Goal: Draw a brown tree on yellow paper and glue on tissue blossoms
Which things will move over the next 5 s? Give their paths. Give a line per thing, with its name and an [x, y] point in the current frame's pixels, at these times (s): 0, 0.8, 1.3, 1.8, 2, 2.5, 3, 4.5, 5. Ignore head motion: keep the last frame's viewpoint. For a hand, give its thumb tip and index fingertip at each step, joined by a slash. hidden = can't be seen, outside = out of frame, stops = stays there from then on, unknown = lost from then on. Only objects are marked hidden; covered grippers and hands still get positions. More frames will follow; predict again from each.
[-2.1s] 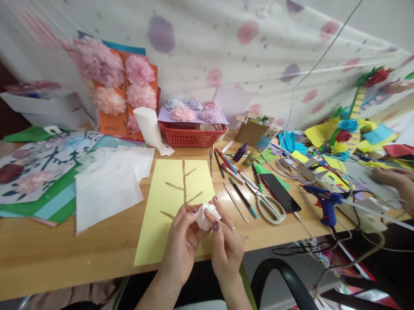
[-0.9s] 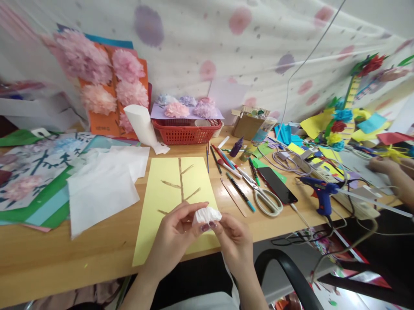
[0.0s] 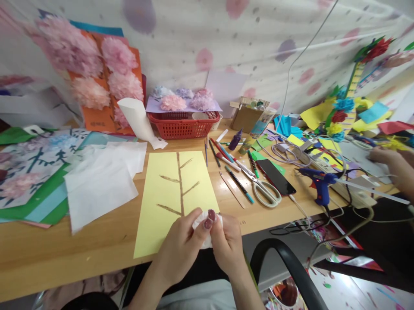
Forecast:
white crumpled tissue blossom: [206, 228] [202, 226] [202, 216] [199, 202] [202, 201] [196, 201] [200, 205] hidden hidden
blue hot glue gun: [321, 182] [321, 182] [321, 182] [321, 182] [321, 182] [321, 182] [321, 182] [321, 182] [347, 173]
left hand: [211, 216]/[202, 234] [205, 217]/[205, 233] [195, 209]/[201, 210] [187, 214]/[200, 203] [188, 213]/[196, 199] [192, 203]/[185, 206] [191, 204]/[186, 205] unknown
right hand: [212, 214]/[211, 240] [211, 200]/[203, 236] [202, 215]/[197, 235] [211, 199]/[193, 196] [205, 201]/[197, 191] [200, 205]/[197, 200] [198, 207]/[197, 203] [323, 188]/[333, 197] [327, 171]/[324, 177]

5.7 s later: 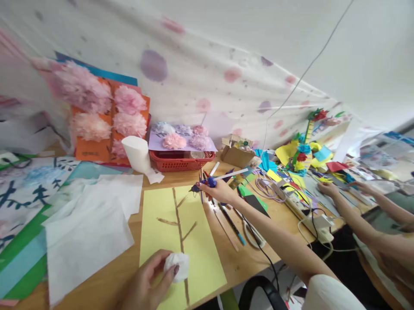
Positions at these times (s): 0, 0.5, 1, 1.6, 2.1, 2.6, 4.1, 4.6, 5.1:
right hand: [197, 184]/[206, 196] [194, 189]/[197, 194] stops

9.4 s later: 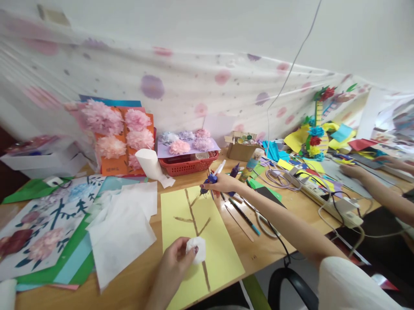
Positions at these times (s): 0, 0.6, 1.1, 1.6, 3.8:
white crumpled tissue blossom: [196, 250] [196, 242] [196, 242] [197, 242] [190, 198]
left hand: [199, 246]/[197, 246] [198, 236]/[197, 238] [197, 236]/[196, 237] [198, 236]/[197, 238] [193, 196]/[186, 195]

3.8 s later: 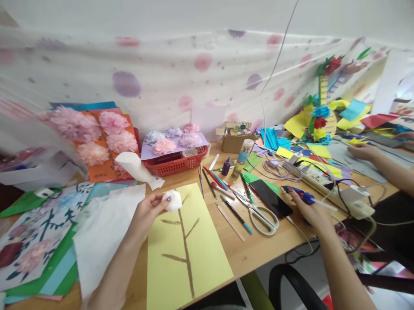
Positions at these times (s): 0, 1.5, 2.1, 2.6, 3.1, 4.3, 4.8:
white crumpled tissue blossom: [172, 201] [189, 192] stops
flat wooden craft stick: [230, 222] [230, 222] [230, 222] [224, 208] [202, 201] [201, 200] [199, 199]
left hand: [173, 199]/[170, 197] [186, 187]/[185, 188] [186, 194]/[193, 190] [184, 200]/[192, 189] stops

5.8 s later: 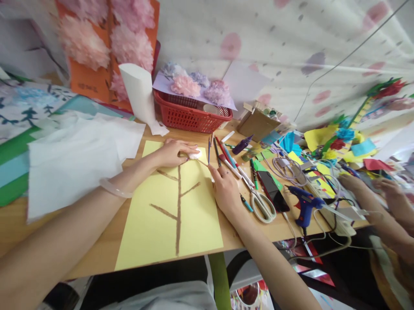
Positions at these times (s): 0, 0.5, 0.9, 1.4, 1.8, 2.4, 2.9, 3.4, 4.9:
flat wooden craft stick: [204, 164] [211, 163] [213, 162] [211, 157] [210, 139] [171, 140] [171, 140] [165, 140] hidden
left hand: [188, 157]/[200, 151] [188, 159]/[201, 156] [186, 159]/[203, 152] [189, 163]/[198, 156] [186, 164]/[186, 142] [189, 170]/[175, 143] [190, 170]/[175, 144] [190, 170]/[176, 145] [224, 108]/[209, 124]
right hand: [218, 178]/[207, 167] [225, 177]/[219, 171] [227, 174]/[221, 170] [224, 171]/[217, 161] [218, 152]/[214, 157] [177, 137]/[180, 143] [177, 137]/[179, 142] [169, 139]/[173, 144] [220, 180]/[220, 202]

